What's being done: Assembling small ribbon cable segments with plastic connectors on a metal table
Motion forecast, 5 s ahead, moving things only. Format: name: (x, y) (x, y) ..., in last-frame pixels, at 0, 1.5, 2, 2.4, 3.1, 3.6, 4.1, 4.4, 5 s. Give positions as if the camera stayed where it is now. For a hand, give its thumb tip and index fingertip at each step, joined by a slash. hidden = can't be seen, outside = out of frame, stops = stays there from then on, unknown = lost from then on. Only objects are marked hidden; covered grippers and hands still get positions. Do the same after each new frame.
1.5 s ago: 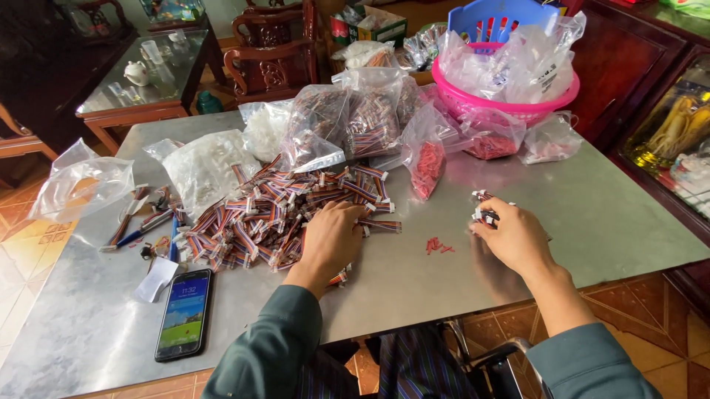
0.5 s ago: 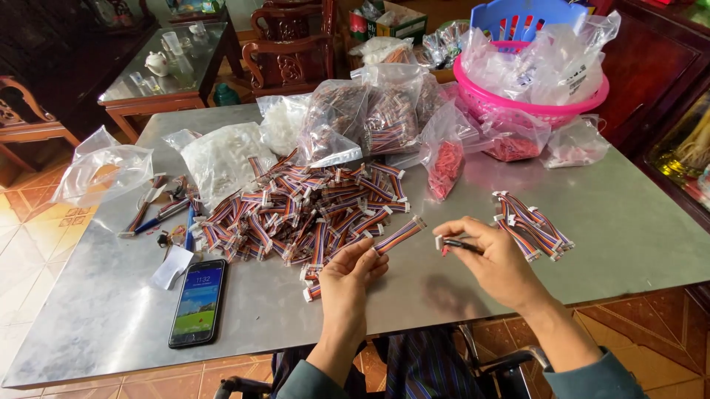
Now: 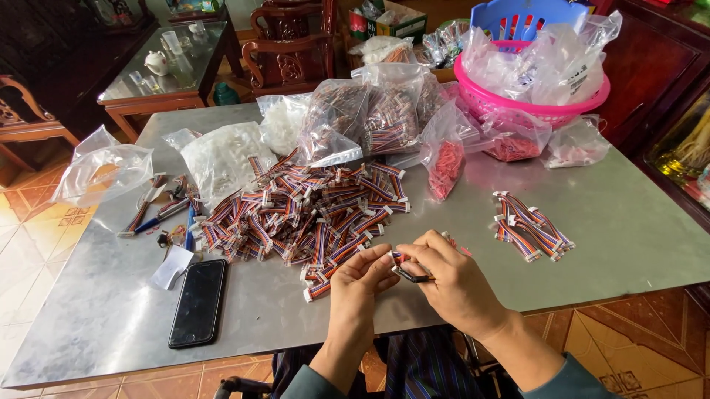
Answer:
short black cable tool with white connector: (410, 275) (428, 253) (481, 243) (469, 250) (456, 244) (411, 276) (406, 282) (418, 259) (410, 262)
striped ribbon cable with white connectors: (398, 257) (410, 249) hidden hidden hidden hidden hidden hidden hidden
striped ribbon cable with white connectors: hidden hidden hidden hidden (393, 233) (395, 258) (393, 267) (396, 261) (399, 256)
left hand: (389, 258)/(389, 248) (407, 251)/(409, 246) (389, 217)/(386, 205) (372, 196)/(384, 186) (369, 247)/(366, 232) (382, 260)/(386, 248) (388, 264)/(393, 255) (386, 261)/(388, 254) (393, 259)/(396, 252)
right hand: (408, 259)/(398, 250) (421, 261)/(424, 251) (466, 256)/(471, 247) (473, 253)/(471, 250) (442, 243)/(429, 233) (407, 261)/(398, 248) (398, 274)/(389, 257) (402, 271)/(404, 260) (404, 264)/(416, 272)

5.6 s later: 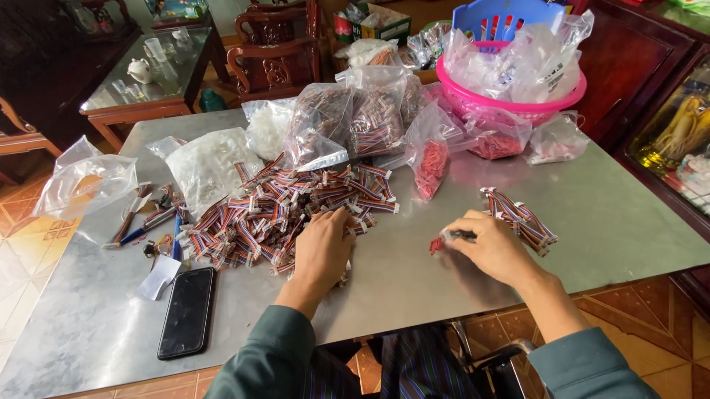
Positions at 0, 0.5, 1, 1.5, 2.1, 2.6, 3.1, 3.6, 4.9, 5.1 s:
short black cable tool with white connector: (460, 234) (452, 233) (413, 258) (393, 273) (405, 254) (395, 266) (496, 212) (450, 234) (448, 239) (449, 233)
striped ribbon cable with white connectors: hidden hidden (388, 231) (380, 256) (383, 256) (387, 259) hidden hidden hidden hidden
striped ribbon cable with white connectors: hidden hidden hidden hidden hidden hidden hidden (355, 229) (377, 229) (383, 232)
left hand: (352, 238)/(350, 226) (346, 201)/(350, 192) (371, 254)/(364, 242) (374, 256)/(375, 247) (374, 258)/(375, 252) (381, 260)/(382, 255) (351, 257)/(342, 244) (340, 229)/(343, 218) (358, 249)/(352, 241) (360, 250)/(358, 241)
right hand: (452, 246)/(445, 236) (447, 238)/(443, 237) (396, 252)/(386, 247) (388, 259)/(379, 248) (394, 259)/(395, 261) (392, 265)/(403, 273) (488, 219)/(496, 212) (444, 240)/(440, 239) (454, 243)/(450, 242) (447, 239)/(433, 227)

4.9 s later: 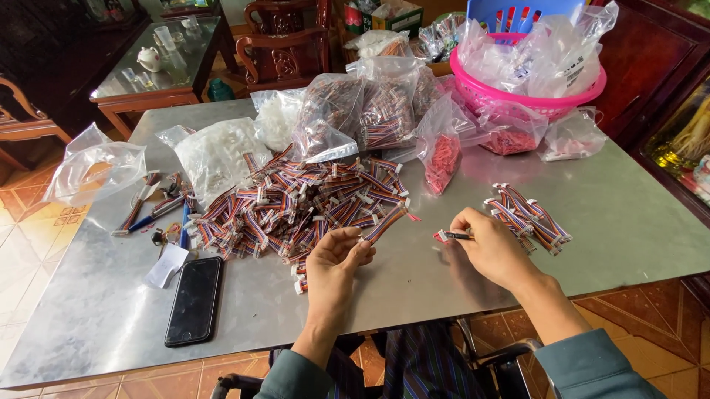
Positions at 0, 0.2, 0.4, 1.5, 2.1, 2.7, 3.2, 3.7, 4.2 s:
short black cable tool with white connector: (457, 235) (459, 229) (451, 236) (412, 243) (419, 253) (407, 259) (498, 213) (456, 225) (439, 233)
striped ribbon cable with white connectors: (385, 223) (392, 225) (400, 230) (399, 248) (397, 250) (398, 254) hidden hidden hidden
left hand: (366, 242)/(360, 234) (368, 243)/(365, 235) (372, 246)/(372, 235) (384, 251)/(385, 243) (388, 253)/(389, 245) (396, 255)/(394, 248) (328, 231)/(310, 216) (318, 216)/(319, 206) (352, 231)/(352, 218)
right hand: (463, 239)/(459, 238) (456, 234)/(442, 222) (445, 235)/(430, 229) (396, 267)/(394, 243) (410, 254)/(432, 268) (404, 259)/(420, 271) (490, 219)/(504, 195) (453, 231)/(454, 230) (426, 236)/(412, 228)

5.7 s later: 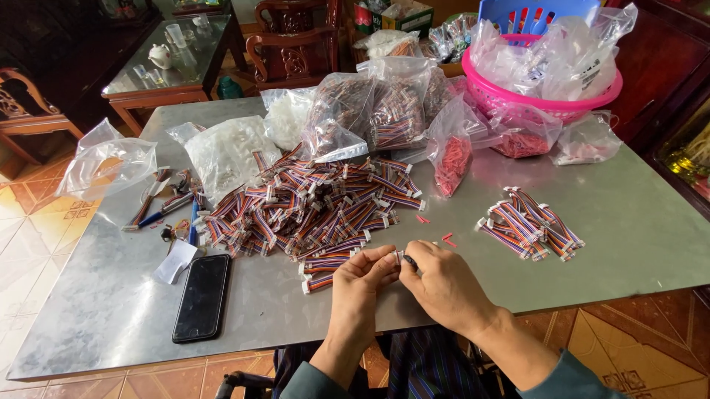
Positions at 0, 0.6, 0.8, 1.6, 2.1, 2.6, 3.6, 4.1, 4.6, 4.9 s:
short black cable tool with white connector: (409, 262) (418, 249) (510, 205) (462, 221) (463, 228) (428, 256) (422, 257) (407, 263) (470, 227) (510, 217)
striped ribbon cable with white connectors: hidden hidden hidden hidden (382, 227) (398, 249) (396, 256) (399, 258) hidden hidden
striped ribbon cable with white connectors: hidden hidden hidden (317, 290) (317, 290) (317, 290) (317, 290) (317, 290) (317, 290) (331, 289)
left hand: (393, 256)/(394, 249) (387, 260)/(388, 247) (290, 278)/(309, 266) (315, 246)/(314, 249) (366, 251)/(360, 241) (385, 254)/(386, 241) (385, 257)/(386, 250) (395, 261)/(397, 254) (359, 267)/(358, 260) (304, 299)/(313, 286)
right hand: (408, 261)/(420, 272) (420, 256)/(420, 247) (505, 212)/(518, 222) (459, 227)/(462, 228) (453, 232)/(442, 225) (415, 260)/(403, 246) (408, 260)/(408, 265) (407, 264)/(418, 274) (465, 232)/(475, 236) (503, 229)/(509, 218)

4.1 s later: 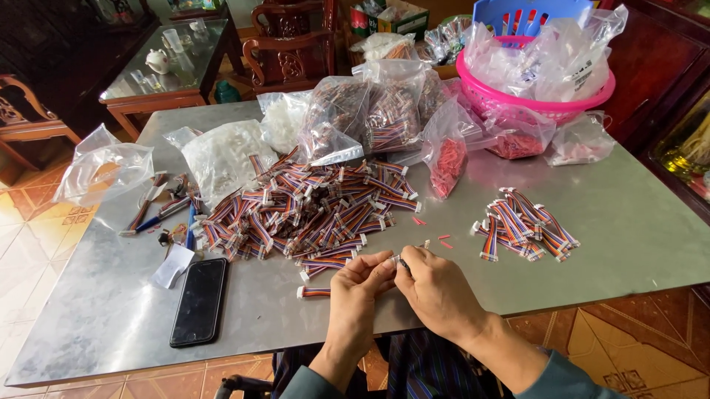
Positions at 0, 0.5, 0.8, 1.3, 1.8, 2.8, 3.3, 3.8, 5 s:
short black cable tool with white connector: (404, 265) (466, 228) (507, 217) (452, 227) (474, 219) (409, 274) (411, 271) (408, 261) (506, 215)
striped ribbon cable with white connectors: (316, 293) (316, 293) (329, 291) (329, 266) (388, 242) (396, 259) (380, 232) (405, 243) hidden
left hand: (392, 263)/(394, 255) (356, 269)/(355, 262) (302, 301)/(311, 288) (312, 276)/(311, 279) (363, 260)/(372, 260) (382, 258)/(383, 249) (351, 248)/(351, 238) (377, 255)/(378, 245) (365, 249)/(366, 235)
right hand: (404, 265)/(415, 275) (461, 233)/(472, 237) (499, 230)/(505, 218) (450, 233)/(453, 229) (465, 223)/(455, 216) (404, 263)/(391, 251) (414, 273)/(400, 256) (402, 261)/(419, 275) (496, 227)/(499, 209)

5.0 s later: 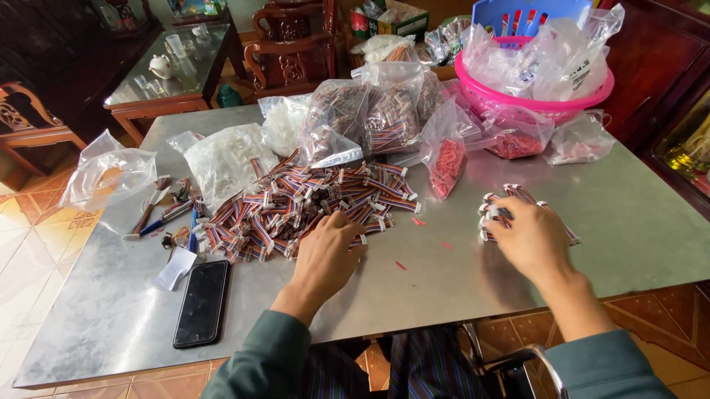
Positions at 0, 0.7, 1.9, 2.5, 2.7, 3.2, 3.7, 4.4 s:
short black cable tool with white connector: (503, 214) (409, 259) (412, 259) (399, 267) (414, 247) (402, 259) (415, 250) (497, 211)
left hand: (362, 250)/(363, 236) (352, 242)/(359, 229) (381, 252)/(382, 241) (379, 255)/(385, 246) (380, 252)/(382, 246) (390, 255)/(390, 250) (381, 252)/(382, 245) (410, 214)/(422, 205)
right hand: (493, 226)/(496, 208) (408, 259)/(404, 251) (401, 250)/(392, 239) (390, 265)/(379, 243) (405, 250)/(404, 257) (400, 259)/(411, 269) (409, 251)/(426, 264) (493, 221)/(502, 209)

